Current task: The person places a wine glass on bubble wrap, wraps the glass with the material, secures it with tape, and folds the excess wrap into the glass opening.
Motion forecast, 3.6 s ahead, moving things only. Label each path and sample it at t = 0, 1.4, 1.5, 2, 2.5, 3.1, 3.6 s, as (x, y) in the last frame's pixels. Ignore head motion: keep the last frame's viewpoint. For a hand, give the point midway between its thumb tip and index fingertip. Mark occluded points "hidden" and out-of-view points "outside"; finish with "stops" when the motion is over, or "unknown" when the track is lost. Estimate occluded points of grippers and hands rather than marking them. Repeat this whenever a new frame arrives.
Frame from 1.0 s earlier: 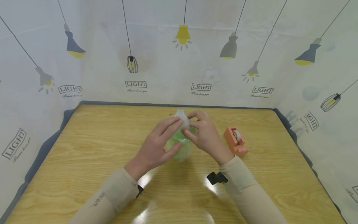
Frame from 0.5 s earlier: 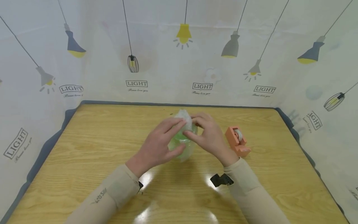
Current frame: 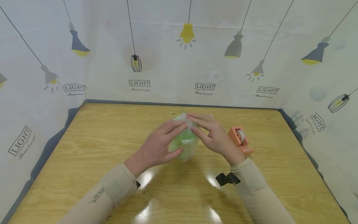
left hand: (186, 135) (180, 138) (180, 138) (180, 139) (179, 139) (179, 137) (176, 134)
right hand: (189, 123) (187, 129) (186, 130) (184, 138) (184, 138) (185, 137) (186, 136)

